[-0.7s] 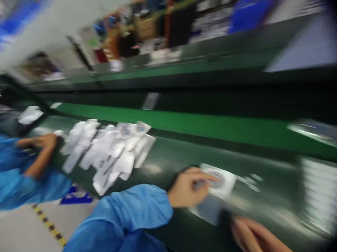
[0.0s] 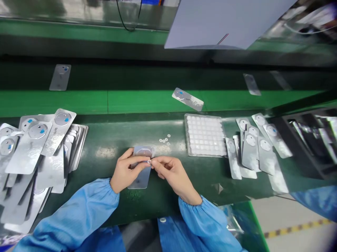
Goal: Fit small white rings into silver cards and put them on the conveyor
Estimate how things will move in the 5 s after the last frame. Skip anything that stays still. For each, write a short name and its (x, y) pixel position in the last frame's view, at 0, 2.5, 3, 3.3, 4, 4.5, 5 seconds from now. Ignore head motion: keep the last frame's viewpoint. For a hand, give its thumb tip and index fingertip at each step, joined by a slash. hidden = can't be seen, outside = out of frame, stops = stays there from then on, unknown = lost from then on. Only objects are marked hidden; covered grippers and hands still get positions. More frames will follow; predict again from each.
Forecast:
silver card: (61, 77) (58, 82) (128, 170) (129, 173) (128, 177) (129, 175) (130, 173)
left hand: (148, 163)/(151, 159) (60, 84)/(61, 86) (132, 157)/(128, 153) (135, 159)/(130, 159) (130, 159)/(134, 164) (128, 157)/(131, 159) (128, 156)/(130, 155)

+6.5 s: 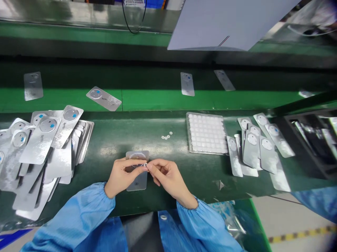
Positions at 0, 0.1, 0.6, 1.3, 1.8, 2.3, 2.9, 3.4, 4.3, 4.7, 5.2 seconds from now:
silver card: (137, 172) (137, 172) (137, 173) (136, 179) (127, 115) (112, 72) stops
silver card: (104, 98) (104, 98) (104, 98) (104, 98) (104, 98) (120, 127) (141, 165) (138, 168) (138, 171) stops
left hand: (147, 168)/(147, 163) (146, 167)/(147, 163) (142, 165)/(141, 149) (143, 165)/(128, 139) (129, 101)/(115, 90) unknown
right hand: (146, 166)/(147, 172) (145, 167)/(147, 172) (147, 164)/(145, 169) (141, 164)/(151, 171) (161, 163)/(154, 168) (159, 161)/(151, 166) (144, 166)/(145, 177) (153, 161)/(144, 154) (169, 161)/(167, 164) (156, 165)/(149, 159) (150, 161)/(145, 159)

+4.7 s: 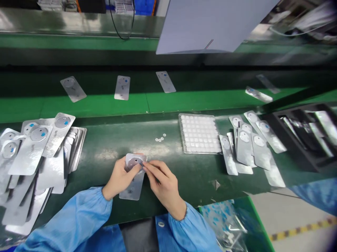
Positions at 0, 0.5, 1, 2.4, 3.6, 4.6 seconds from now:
silver card: (133, 177) (134, 178) (133, 177) (252, 148) stops
silver card: (122, 87) (122, 87) (122, 87) (92, 85) (125, 171) (130, 170)
left hand: (143, 165)/(142, 156) (137, 163)/(143, 157) (134, 159)/(140, 153) (96, 79)/(92, 80) (134, 161)/(138, 151) (132, 154)/(135, 148)
right hand: (149, 168)/(141, 163) (143, 166)/(138, 163) (185, 170)/(183, 170) (204, 146)/(202, 141) (139, 161)/(133, 158) (252, 201)/(250, 198)

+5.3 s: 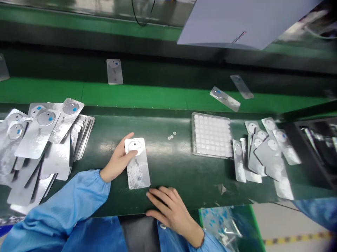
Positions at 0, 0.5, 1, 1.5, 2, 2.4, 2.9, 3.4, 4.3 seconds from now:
left hand: (139, 150)/(132, 133) (142, 155)/(143, 141) (149, 166)/(152, 163) (149, 163)/(150, 166) (149, 163)/(150, 160) (146, 160)/(149, 161) (143, 154)/(145, 149) (147, 160)/(148, 154) (148, 166)/(153, 162)
right hand: (149, 212)/(147, 195) (157, 183)/(157, 193) (147, 163)/(150, 172) (149, 162)/(145, 167) (153, 162)/(146, 162) (148, 160)/(146, 162) (149, 206)/(149, 192) (159, 184)/(157, 189) (151, 164)/(150, 169)

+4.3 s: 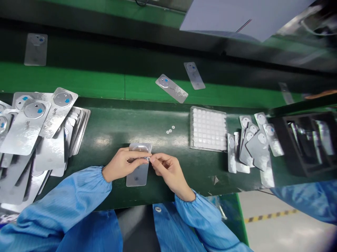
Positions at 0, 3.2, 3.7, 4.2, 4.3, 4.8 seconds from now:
silver card: (36, 49) (36, 49) (17, 90) (1, 125) (12, 126) (14, 124)
silver card: (172, 88) hidden hidden hidden (141, 133) (132, 155)
left hand: (147, 160)/(152, 156) (40, 47)/(32, 34) unknown

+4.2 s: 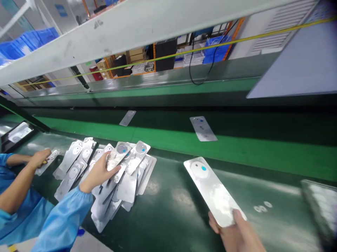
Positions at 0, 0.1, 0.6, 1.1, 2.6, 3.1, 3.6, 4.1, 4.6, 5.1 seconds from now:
silver card: hidden (215, 195) (203, 217) (204, 233) (205, 235) (206, 236) (204, 240) (206, 241) (207, 244) (203, 237)
left hand: (118, 164)/(112, 151) (122, 167)/(113, 154) (214, 202)/(200, 178) (213, 216)/(216, 203) (213, 218)/(213, 198) (212, 215)/(217, 204) (204, 208)/(213, 202) (208, 212)/(217, 205) (207, 212)/(217, 206) (211, 209)/(208, 196)

